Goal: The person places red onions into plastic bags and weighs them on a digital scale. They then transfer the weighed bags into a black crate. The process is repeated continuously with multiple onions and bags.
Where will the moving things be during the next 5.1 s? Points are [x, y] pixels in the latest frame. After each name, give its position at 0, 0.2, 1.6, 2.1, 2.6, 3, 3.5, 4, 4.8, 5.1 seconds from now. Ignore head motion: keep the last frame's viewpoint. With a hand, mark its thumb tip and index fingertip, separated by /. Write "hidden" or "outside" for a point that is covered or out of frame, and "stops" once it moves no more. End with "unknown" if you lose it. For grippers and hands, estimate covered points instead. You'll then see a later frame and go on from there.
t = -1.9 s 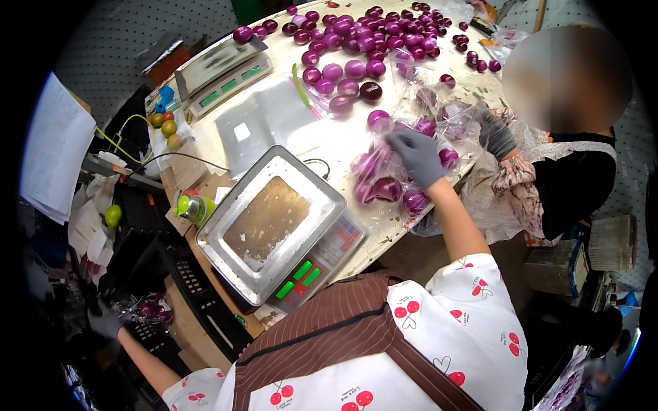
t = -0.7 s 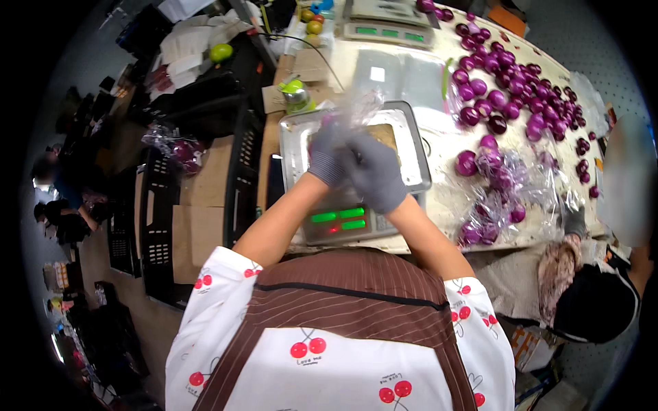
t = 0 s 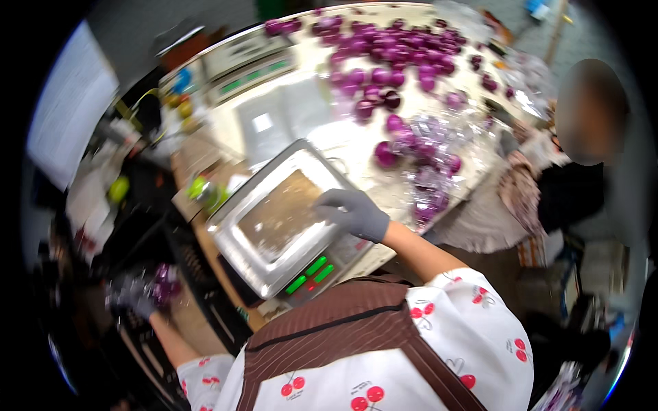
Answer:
clear bag of red onions: [132, 291] [143, 295] [144, 312] [144, 312] hidden hidden hidden hidden hidden hidden
clear bag of red onions: [419, 144] [418, 146] [275, 236] [249, 223] [147, 298] [152, 292] [145, 284] [145, 290] [154, 316] [154, 316]
clear bag of red onions: [436, 175] [436, 175] [436, 175] [436, 175] [436, 175] [436, 175] [436, 175] [436, 175] [452, 152] [303, 202]
left hand: [139, 293]/[128, 282] [138, 299]/[125, 298] [160, 303]/[147, 299] [265, 237]/[257, 225] [131, 298]/[126, 296] [139, 290]/[132, 292] [139, 274]/[132, 274] [125, 278]/[122, 286] [240, 238]/[238, 228] [251, 201]/[281, 188]
right hand: [326, 210]/[323, 206] [418, 146]/[434, 132] [443, 153]/[436, 142] [274, 283]/[265, 278] [291, 242]/[288, 243] [311, 234]/[309, 233] [311, 247]/[309, 242] [454, 165]/[492, 153] [480, 83]/[474, 101] [380, 131]/[380, 159]

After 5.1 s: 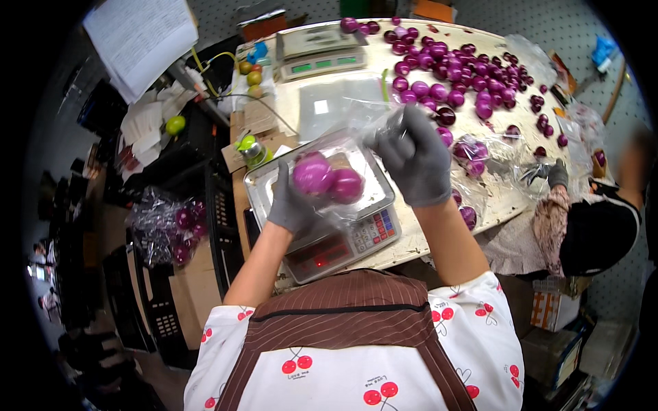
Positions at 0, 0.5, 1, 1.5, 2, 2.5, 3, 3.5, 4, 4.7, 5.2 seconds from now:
clear bag of red onions: [334, 175] [295, 200] [275, 198] [160, 223] [177, 216] [169, 225] [173, 221] [173, 221] [173, 221] [173, 221] hidden
clear bag of red onions: [463, 211] [463, 211] [463, 211] [463, 211] [463, 211] [449, 207] [454, 177] [311, 182] [313, 184] [270, 185] [173, 224]
left hand: [288, 161]/[319, 160] [195, 203]/[196, 196] [283, 211]/[280, 186] [113, 211]/[115, 200] [162, 205]/[171, 200] [165, 207]/[160, 207] [157, 208]/[149, 204] [304, 189]/[287, 168] [239, 209]/[224, 192] [249, 171]/[246, 164] [153, 226]/[153, 227]
right hand: [409, 111]/[405, 135] [454, 158]/[446, 158] [270, 237]/[260, 233] [325, 193]/[317, 196] [344, 204]/[337, 206] [431, 191]/[451, 172] [480, 156]/[476, 157] [353, 147]/[350, 141] [416, 156]/[432, 137] [361, 151]/[354, 150] [352, 173]/[348, 174]

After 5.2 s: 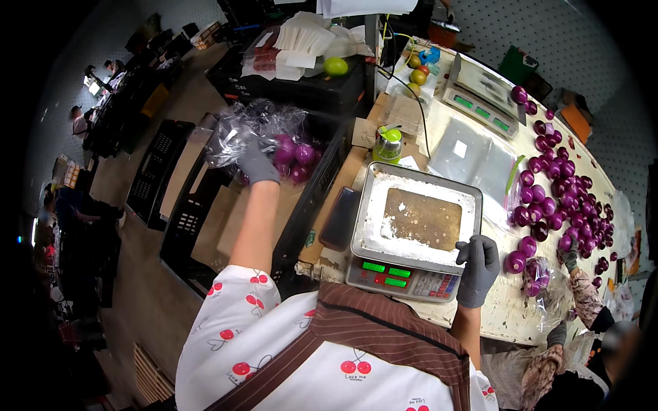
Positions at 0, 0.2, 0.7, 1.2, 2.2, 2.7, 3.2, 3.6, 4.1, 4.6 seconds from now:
clear bag of red onions: [272, 147] [282, 149] [282, 156] [262, 149] [260, 137] [264, 146] [278, 153] [293, 165] stops
clear bag of red onions: [536, 277] [536, 277] [536, 277] [536, 277] [528, 277] [539, 247] [463, 237] [463, 237] [441, 222] [225, 179]
left hand: [254, 135]/[250, 135] [295, 148]/[290, 144] [304, 172]/[302, 165] [299, 161]/[290, 148] [295, 152]/[292, 146] [298, 161]/[293, 150] [287, 177]/[281, 166] [351, 166]/[350, 150] [449, 239]/[453, 206] [215, 164]/[213, 158]
right hand: [475, 242]/[471, 239] [477, 245]/[472, 242] [455, 246]/[453, 244] [466, 253]/[460, 252] [553, 281]/[547, 286] [578, 223]/[570, 221] [531, 258]/[527, 249] [493, 259]/[532, 236] [450, 234]/[455, 218] [449, 227]/[445, 223]

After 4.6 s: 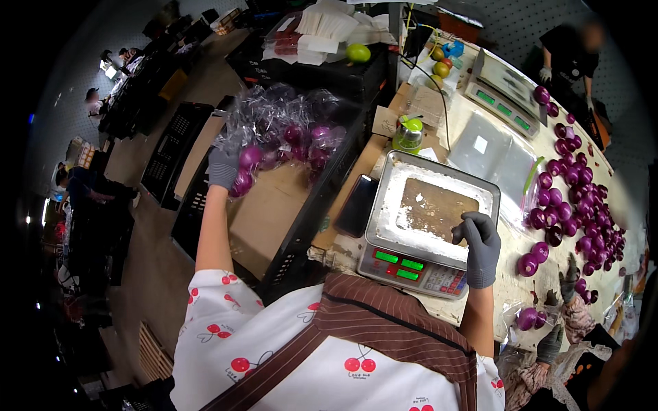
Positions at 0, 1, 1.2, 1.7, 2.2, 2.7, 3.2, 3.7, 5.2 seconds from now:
clear bag of red onions: [529, 320] [529, 320] [529, 320] [529, 320] [529, 320] [529, 320] [529, 320] [515, 309] [446, 224]
left hand: [235, 143]/[232, 138] [271, 191]/[243, 169] [272, 181]/[244, 165] [261, 176]/[243, 169] [256, 179]/[256, 182] [247, 169]/[244, 170] [240, 164]/[235, 165] [217, 166]/[209, 167] [434, 221]/[446, 204]
right hand: [467, 222]/[463, 217] [457, 239]/[455, 236] [455, 239]/[452, 236] [443, 235]/[442, 233] [438, 244]/[436, 241] [427, 234]/[426, 233] [484, 336]/[496, 347] [545, 299]/[541, 294] [427, 258]/[427, 246]

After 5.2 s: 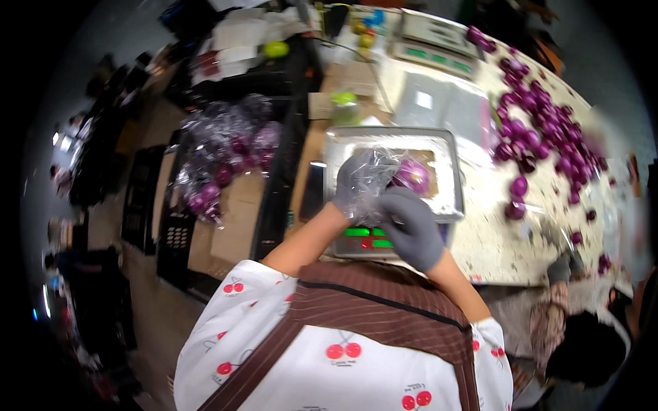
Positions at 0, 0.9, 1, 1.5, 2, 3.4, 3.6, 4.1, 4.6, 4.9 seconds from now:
clear bag of red onions: [389, 177] [220, 185] [215, 186] [211, 185] [204, 181] [214, 186] stops
clear plastic bag with white label: hidden hidden hidden hidden hidden [509, 146] [485, 136] [368, 119] [429, 166] [422, 163]
left hand: [387, 182]/[393, 162] [225, 163]/[221, 157] [221, 162]/[222, 156] [211, 162]/[190, 158] [236, 174]/[220, 164] [454, 127]/[465, 128] [431, 118]/[452, 118] [310, 131]/[323, 115] [417, 193]/[409, 175] [382, 176]/[379, 175]
right hand: [382, 218]/[375, 205] [413, 203]/[408, 197] [405, 203]/[402, 197] [411, 204]/[410, 200] [468, 177]/[467, 173] [474, 190]/[483, 184] [489, 201]/[496, 185] [415, 184]/[398, 183] [428, 174]/[411, 196] [410, 182]/[395, 186]

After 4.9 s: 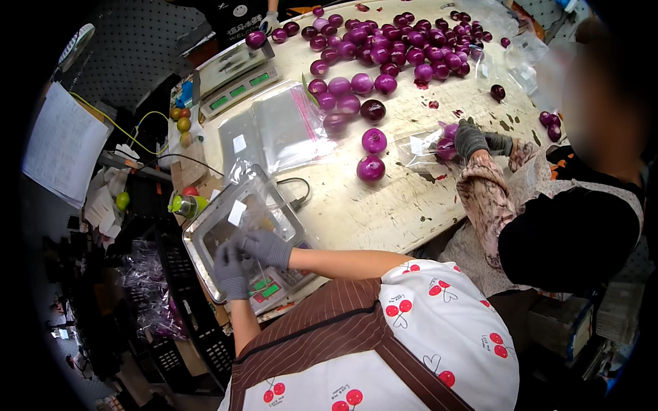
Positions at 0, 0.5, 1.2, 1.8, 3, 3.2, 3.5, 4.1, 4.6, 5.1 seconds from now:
clear plastic bag with white label: [247, 211] [227, 228] [237, 214] [235, 223] [222, 217] [229, 218] [232, 224] [225, 221] [217, 223] [212, 233]
bright purple onion: [370, 169] [370, 169] [261, 223] [253, 235] stops
red onion: [335, 123] [335, 123] [335, 123] [337, 123] [232, 209] [241, 203] stops
dark red onion: [372, 110] [372, 110] [372, 110] [372, 110] [372, 110] [372, 110] [372, 110] [371, 106] [281, 183] [217, 235]
left hand: [225, 245]/[227, 243] [212, 243]/[205, 241] [231, 224]/[234, 219] [243, 228]/[221, 217] [208, 228]/[206, 222] [224, 234]/[222, 228] [223, 237]/[224, 234] [222, 234]/[220, 229] [224, 225]/[222, 222] [199, 239]/[197, 235]
right hand: [235, 241]/[238, 245] [280, 178]/[288, 163] [252, 218]/[249, 209] [331, 131]/[334, 110] [237, 218]/[233, 196] [267, 180]/[267, 169] [309, 183]/[311, 172] [361, 138]/[364, 124] [289, 196]/[291, 174] [272, 201]/[274, 177]

